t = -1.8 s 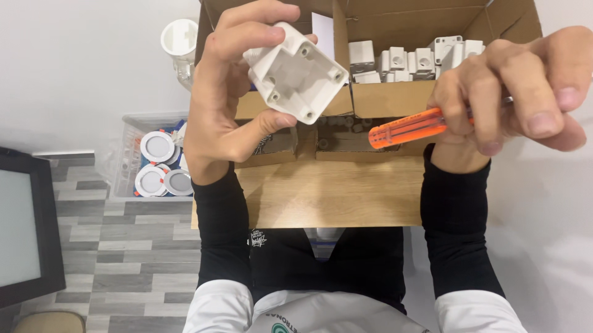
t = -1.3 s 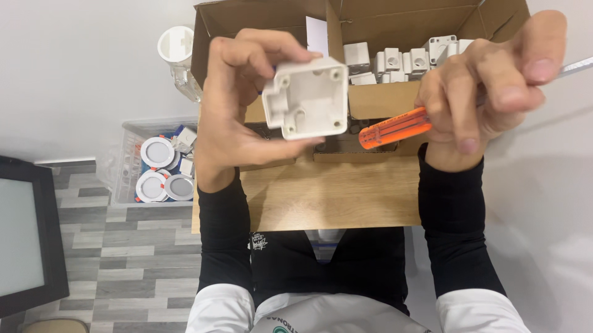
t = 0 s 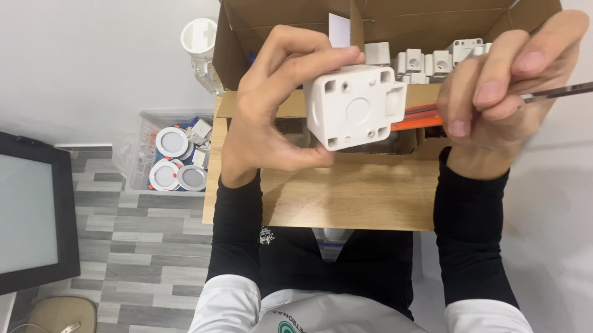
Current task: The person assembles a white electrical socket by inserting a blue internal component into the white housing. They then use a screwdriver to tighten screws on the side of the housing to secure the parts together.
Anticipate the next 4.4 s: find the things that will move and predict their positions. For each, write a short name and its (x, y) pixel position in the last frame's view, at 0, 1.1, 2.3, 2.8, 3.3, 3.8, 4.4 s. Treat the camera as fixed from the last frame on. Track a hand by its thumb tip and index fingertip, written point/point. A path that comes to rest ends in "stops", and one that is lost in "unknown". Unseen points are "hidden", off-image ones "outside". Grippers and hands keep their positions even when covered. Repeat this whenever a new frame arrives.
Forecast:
white plastic socket housing: (355, 107) (350, 139) (330, 205) (332, 206) (338, 210) stops
orange screwdriver handle: (434, 114) (426, 141) (347, 268) (302, 218) (314, 212) stops
metal screwdriver shaft: (561, 92) (518, 123) (415, 262) (408, 229) (392, 227) (393, 239) (386, 239)
left hand: (344, 130)/(348, 53) (349, 175)/(342, 115) (352, 266)/(359, 253) (334, 226)/(316, 195) (343, 215)/(325, 190) stops
right hand: (506, 114)/(526, 70) (579, 103)/(436, 127) (409, 270)/(382, 268) (386, 232)/(390, 229) (369, 221)/(369, 216) (370, 228)/(372, 223) (364, 227)/(368, 224)

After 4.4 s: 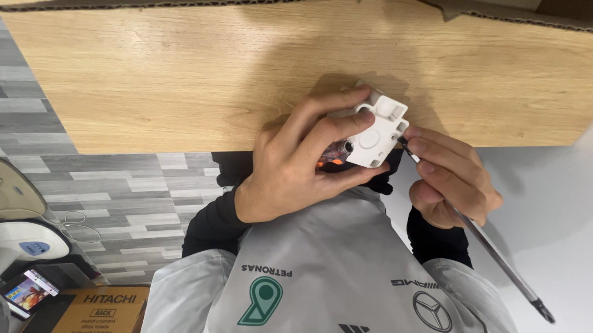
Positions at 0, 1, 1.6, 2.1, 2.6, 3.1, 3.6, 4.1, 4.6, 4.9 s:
metal screwdriver shaft: (474, 229) (465, 228) (455, 229) (457, 229) (456, 230) (463, 227) (462, 227) (462, 225) (461, 226) (466, 223)
right hand: (431, 192)/(430, 171) (424, 192)/(426, 171) (421, 191)/(422, 170) (420, 191)/(423, 170) (416, 194)/(419, 170) (421, 191)/(423, 171) (418, 191)/(421, 170) (418, 192)/(420, 169) (418, 189)/(421, 168) (425, 187)/(425, 167)

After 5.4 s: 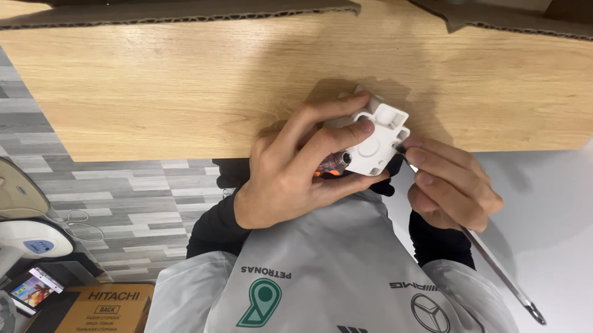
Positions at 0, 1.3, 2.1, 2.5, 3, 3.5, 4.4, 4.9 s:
metal screwdriver shaft: (469, 234) (483, 234) (482, 232) (485, 236) (489, 234) (488, 232) (492, 234) (494, 237)

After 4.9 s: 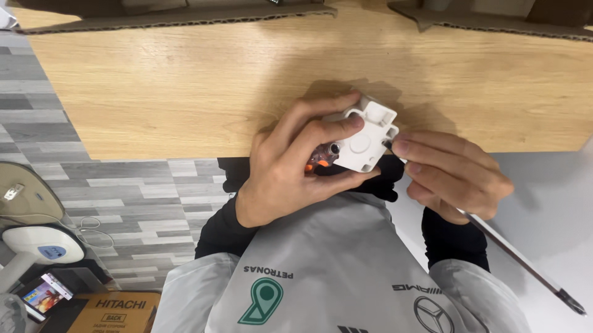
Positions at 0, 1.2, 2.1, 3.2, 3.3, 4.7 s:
orange screwdriver handle: (322, 156) (320, 145) stops
metal screwdriver shaft: (483, 227) (445, 178) (445, 184) (445, 183) (445, 184) (434, 233)
left hand: (381, 165)/(354, 120) (372, 164)/(344, 107) stops
right hand: (412, 189)/(412, 167) (390, 155)/(390, 157) (385, 155)/(387, 160) (383, 152)/(381, 164) (386, 154)/(383, 164) (374, 186)/(382, 175)

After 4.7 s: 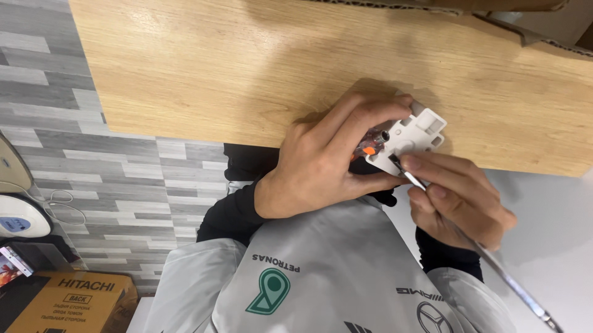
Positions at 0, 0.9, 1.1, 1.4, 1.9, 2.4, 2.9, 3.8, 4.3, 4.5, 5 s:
metal screwdriver shaft: (476, 244) (436, 237) (433, 241) (436, 238) (437, 241) (441, 245) (444, 244) (447, 247) (450, 243) (454, 246) (457, 247)
left hand: (421, 168)/(403, 111) (413, 184)/(403, 109) (412, 186)/(405, 109) (416, 169)/(404, 110) (416, 177)/(404, 110) (414, 188)/(405, 110) (413, 192)/(405, 111) (416, 189)/(403, 111) (414, 190)/(403, 112) (416, 191)/(403, 112) (419, 192)/(403, 112)
right hand: (413, 192)/(428, 182) (393, 178)/(413, 191) (393, 177)/(410, 189) (394, 180)/(412, 190) (395, 180)/(412, 192) (391, 179)/(413, 189) (394, 181)/(413, 188) (394, 185)/(414, 191) (398, 185)/(414, 188) (399, 186)/(416, 188) (401, 181)/(417, 187)

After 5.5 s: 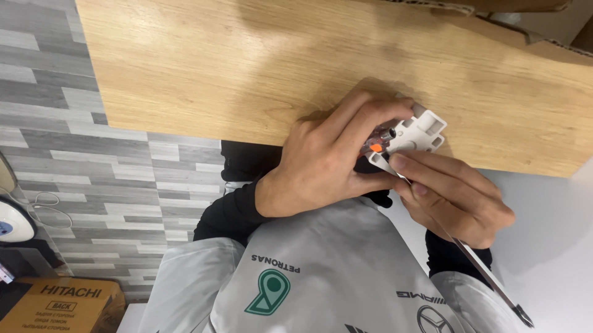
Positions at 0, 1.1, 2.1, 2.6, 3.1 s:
metal screwdriver shaft: (456, 240) (463, 232) (476, 232) (481, 230) (515, 198)
left hand: (419, 189)/(406, 111) (421, 178)/(404, 109) (422, 180)/(406, 113) (425, 180)/(408, 112) (420, 175)/(403, 112)
right hand: (403, 176)/(416, 182) (398, 178)/(417, 180) (399, 183)/(424, 182) (402, 179)/(422, 178) (483, 182)/(490, 176)

